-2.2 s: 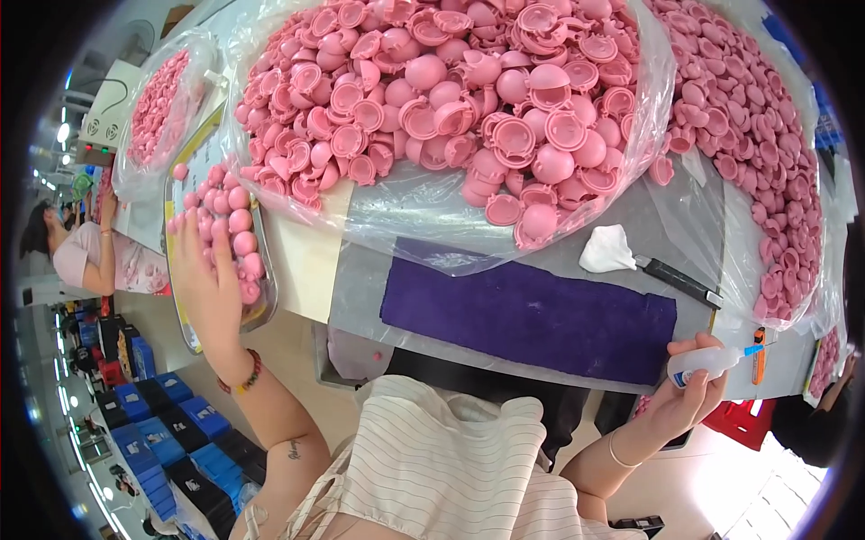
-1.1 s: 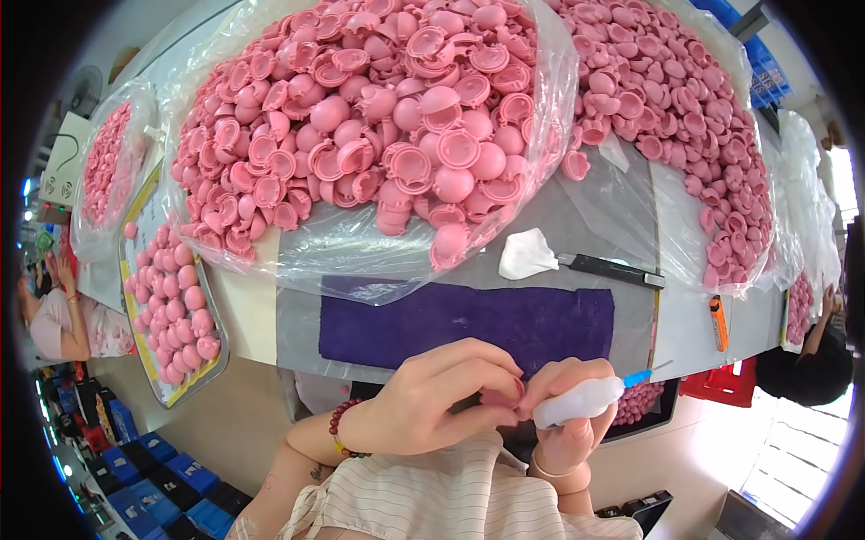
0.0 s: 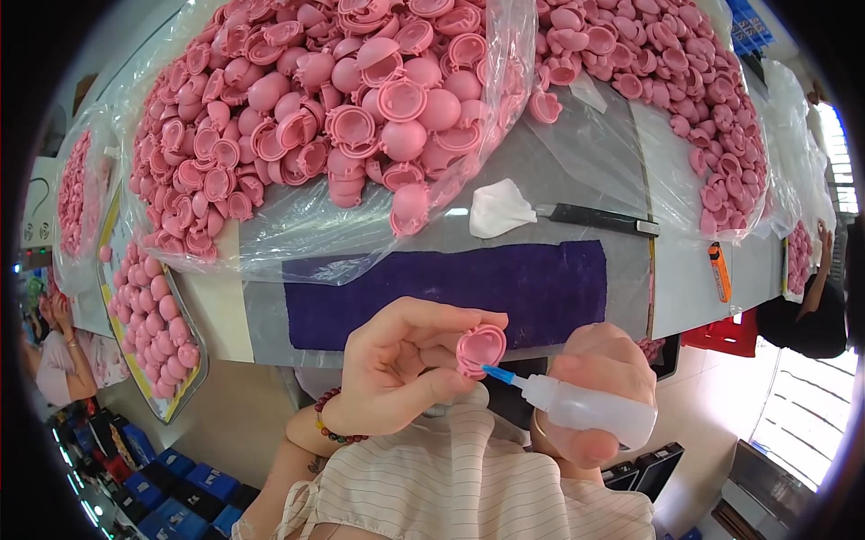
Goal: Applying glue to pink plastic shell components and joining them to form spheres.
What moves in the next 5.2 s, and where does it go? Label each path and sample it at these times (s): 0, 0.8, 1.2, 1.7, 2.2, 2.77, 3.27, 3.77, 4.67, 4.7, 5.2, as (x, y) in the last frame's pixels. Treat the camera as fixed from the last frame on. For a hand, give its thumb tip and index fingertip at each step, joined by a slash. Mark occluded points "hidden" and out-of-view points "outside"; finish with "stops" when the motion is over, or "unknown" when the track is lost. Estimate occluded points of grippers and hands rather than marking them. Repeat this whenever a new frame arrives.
glue bottle with blue nozzle: (592, 409) (602, 403) (597, 401) (738, 278) (729, 270) (729, 270) (729, 270) (729, 270) (739, 294) (740, 297) (726, 315)
pink rimmed half shell: (481, 350) (480, 357) (475, 348) (412, 389) (411, 376) (423, 369) (482, 361) (492, 338) (158, 308) (146, 316) hidden
pink domed half shell: hidden hidden hidden hidden hidden (544, 310) (502, 360) (491, 349) (159, 314) (147, 321) hidden
left hand: (472, 384)/(462, 314) (468, 396)/(466, 331) (466, 379)/(464, 330) (376, 407)/(404, 338) (386, 407)/(401, 329) (395, 406)/(400, 327) (481, 390)/(472, 329) (491, 390)/(491, 319) (163, 310)/(146, 291) (155, 318)/(140, 300) (251, 254)/(234, 228)
right hand: (583, 483)/(563, 363) (621, 475)/(583, 351) (621, 469)/(594, 352) (733, 280)/(748, 276) (743, 254)/(770, 261) (553, 327)/(557, 298) (500, 370)/(517, 343) (495, 371)/(503, 373) (740, 293)/(737, 280) (741, 296)/(739, 282) (730, 330)/(729, 285)

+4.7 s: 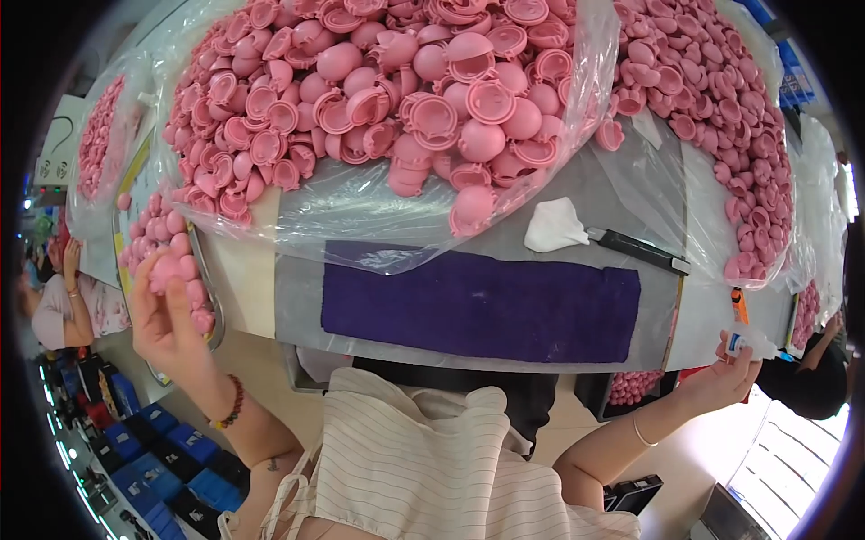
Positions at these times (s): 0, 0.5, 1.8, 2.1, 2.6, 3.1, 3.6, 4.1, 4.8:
glue bottle with blue nozzle: (749, 344) (736, 359) (668, 380) (631, 415) (630, 404) (637, 397) (723, 350) (729, 316) (729, 316)
pink rimmed half shell: hidden hidden (529, 346) (525, 354) (525, 357) (521, 357) (505, 361) (500, 362) (481, 359)
pink domed half shell: (610, 135) (610, 135) (610, 135) (610, 135) (610, 135) (610, 135) (610, 135) (610, 135) (596, 311)
left hand: (177, 275)/(162, 253) (297, 225)/(283, 194) (516, 392)/(528, 319) (512, 391)/(516, 309) (513, 401)/(517, 323) (509, 398)/(516, 329) (493, 392)/(494, 324) (475, 391)/(494, 312) (475, 402)/(472, 324)
right hand: (750, 344)/(750, 330) (737, 373)/(743, 331) (669, 431)/(680, 362) (594, 499)/(617, 398) (601, 490)/(619, 384) (611, 479)/(624, 377) (734, 371)/(748, 345) (754, 332)/(773, 347) (609, 313)/(601, 269)

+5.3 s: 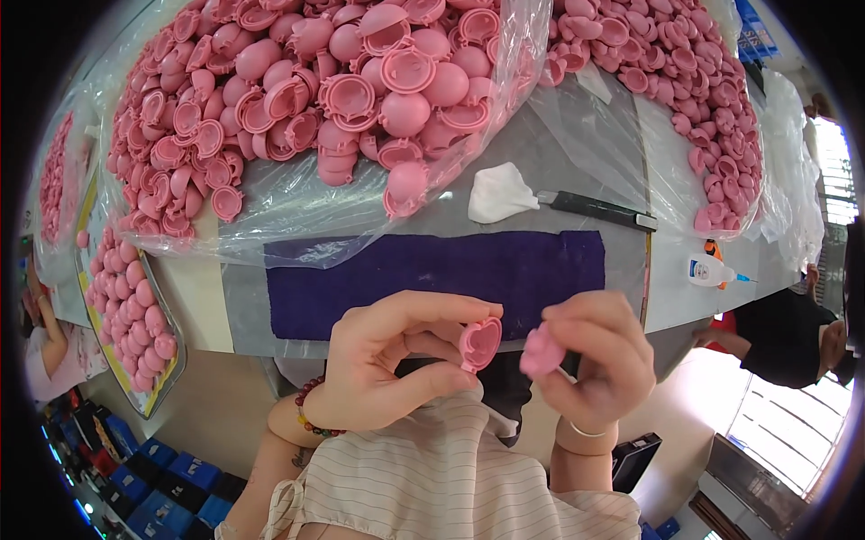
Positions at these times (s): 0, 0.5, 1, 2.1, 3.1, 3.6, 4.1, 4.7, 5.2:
glue bottle with blue nozzle: (708, 271) (708, 271) (710, 268) (685, 310) (565, 386) (652, 376) (584, 427) (604, 416) (655, 392)
pink rimmed half shell: (480, 343) (475, 330) (451, 323) (130, 324) hidden hidden hidden hidden hidden
pink domed half shell: (542, 352) (475, 345) (446, 335) (135, 328) hidden hidden hidden hidden hidden
pink rimmed half shell: (227, 202) (227, 202) (227, 202) (227, 202) (503, 328) (478, 344) stops
left hand: (472, 385)/(470, 310) (482, 389)/(480, 306) (470, 378)/(453, 305) (139, 316)/(124, 304) (497, 373)/(511, 367) (467, 379)/(463, 295) (459, 373)/(472, 300) (475, 390)/(471, 311) (465, 376)/(466, 315)
right hand: (530, 347)/(554, 316) (500, 362)/(503, 368) (722, 271)/(733, 271) (688, 299)/(683, 265) (601, 412)/(549, 344) (658, 429)/(667, 323) (571, 508)/(566, 380) (573, 492)/(594, 371) (667, 449)/(682, 348)

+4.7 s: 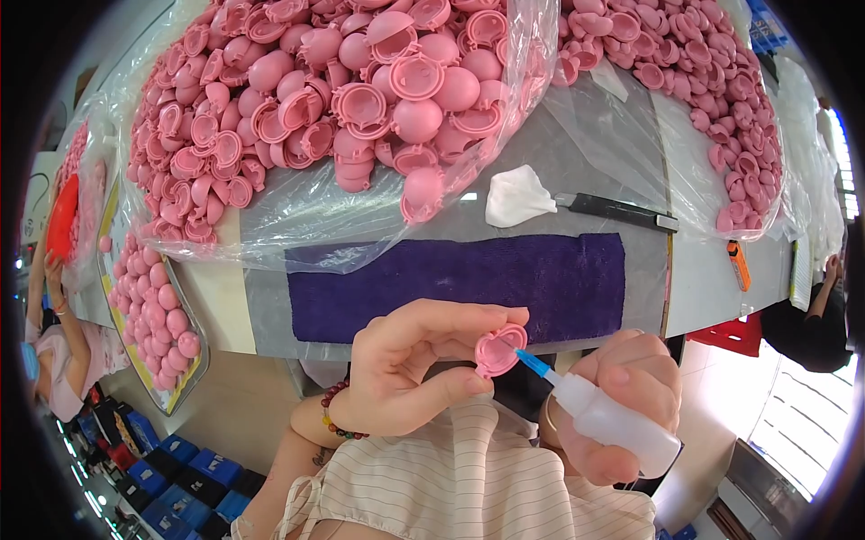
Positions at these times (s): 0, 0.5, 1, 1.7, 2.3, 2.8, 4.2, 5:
glue bottle with blue nozzle: (615, 424) (669, 400) (748, 280) (749, 282) (749, 282) (749, 282) (719, 291) (572, 230)
pink rimmed half shell: (500, 350) (498, 345) (436, 372) (500, 352) (503, 351) (509, 343) (422, 337) (420, 351)
pink domed half shell: hidden hidden hidden (670, 288) (520, 355) (517, 349) (422, 334) (421, 351)
left hand: (490, 394)/(487, 316) (482, 380)/(482, 319) (397, 382)/(437, 313) (485, 396)/(481, 318) (493, 376)/(504, 322) (493, 377)/(501, 317) (371, 360)/(455, 312) (425, 401)/(432, 301)
right hand: (581, 499)/(607, 378) (679, 459)/(699, 355) (752, 280)/(772, 290) (652, 292)/(690, 261) (512, 370)/(531, 349) (512, 352)/(527, 339) (729, 301)/(726, 262) (579, 226)/(561, 193)

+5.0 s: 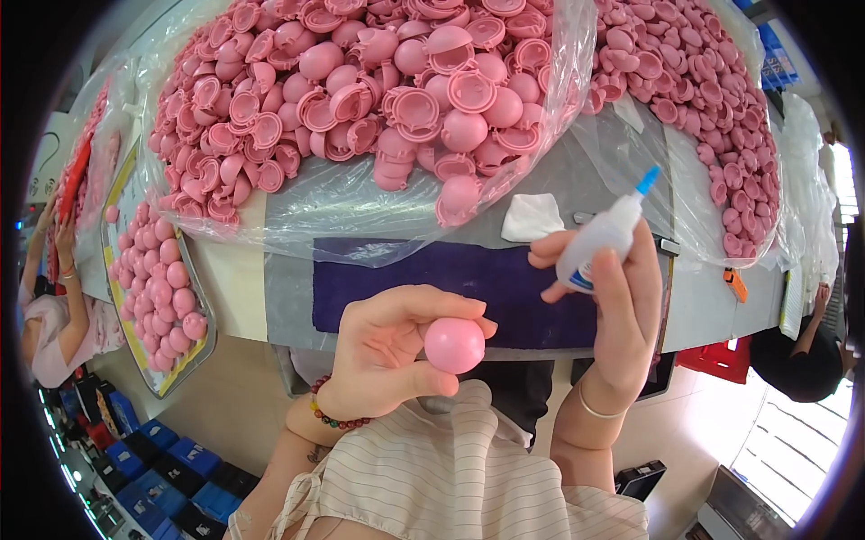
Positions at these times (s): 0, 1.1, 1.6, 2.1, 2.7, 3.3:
glue bottle with blue nozzle: (599, 244) (602, 320) (639, 292) (651, 285) (645, 335) (586, 368)
white folded tissue: (532, 217) (529, 365) (550, 276) (538, 206) stops
pink rimmed half shell: (454, 344) (495, 358) (473, 340) (157, 294) hidden hidden
pink domed half shell: (454, 344) (496, 362) (473, 340) (157, 294) hidden hidden
pink rimmed half shell: hidden hidden hidden hidden (277, 190) (517, 354)
left hand: (460, 391)/(464, 299) (498, 381)/(498, 327) (477, 389)/(478, 302) (167, 294)/(147, 275) (297, 236)/(287, 205) (510, 392)/(507, 357)
right hand: (601, 242)/(584, 212) (631, 342)/(582, 303) (655, 302)/(617, 264) (675, 299)/(644, 255) (666, 350)/(637, 304) (590, 397)/(565, 347)

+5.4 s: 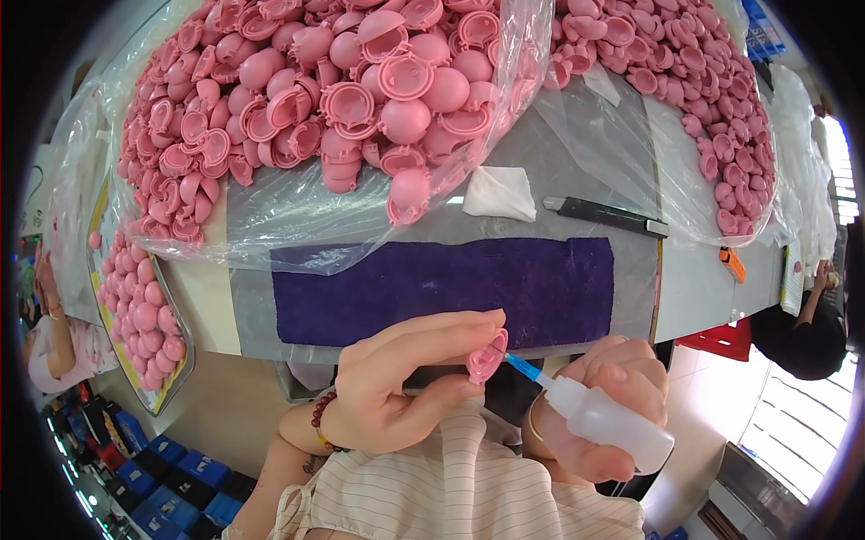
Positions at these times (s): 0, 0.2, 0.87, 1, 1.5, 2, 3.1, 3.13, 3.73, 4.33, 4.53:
glue bottle with blue nozzle: (608, 423) (680, 396) (736, 292) (736, 292) (736, 292) (736, 292) (736, 292) (736, 292) (708, 309) (706, 341) (692, 351)
pink rimmed half shell: (487, 356) (488, 362) (452, 362) (455, 361) (447, 363) (481, 346) (478, 349) (477, 348) (325, 390) hidden hidden
pink domed half shell: hidden hidden hidden hidden (668, 206) (581, 316) (479, 362) (479, 362) (329, 398) hidden hidden
left hand: (466, 383)/(479, 327) (472, 388)/(488, 322) (424, 393)/(436, 313) (432, 399)/(441, 324) (427, 400)/(433, 323) (474, 391)/(464, 309) (485, 407)/(488, 322) (482, 408)/(486, 323) (286, 413)/(298, 330) (156, 268)/(141, 236) (377, 252)/(378, 192)
right hand: (605, 502)/(613, 365) (680, 461)/(714, 355) (753, 304)/(770, 321) (731, 250)/(749, 242) (673, 214)/(674, 174) (581, 333)/(603, 291) (740, 313)/(756, 319) (736, 305)/(751, 309) (705, 309)/(705, 273) (707, 347)/(705, 302) (691, 361)/(691, 311)

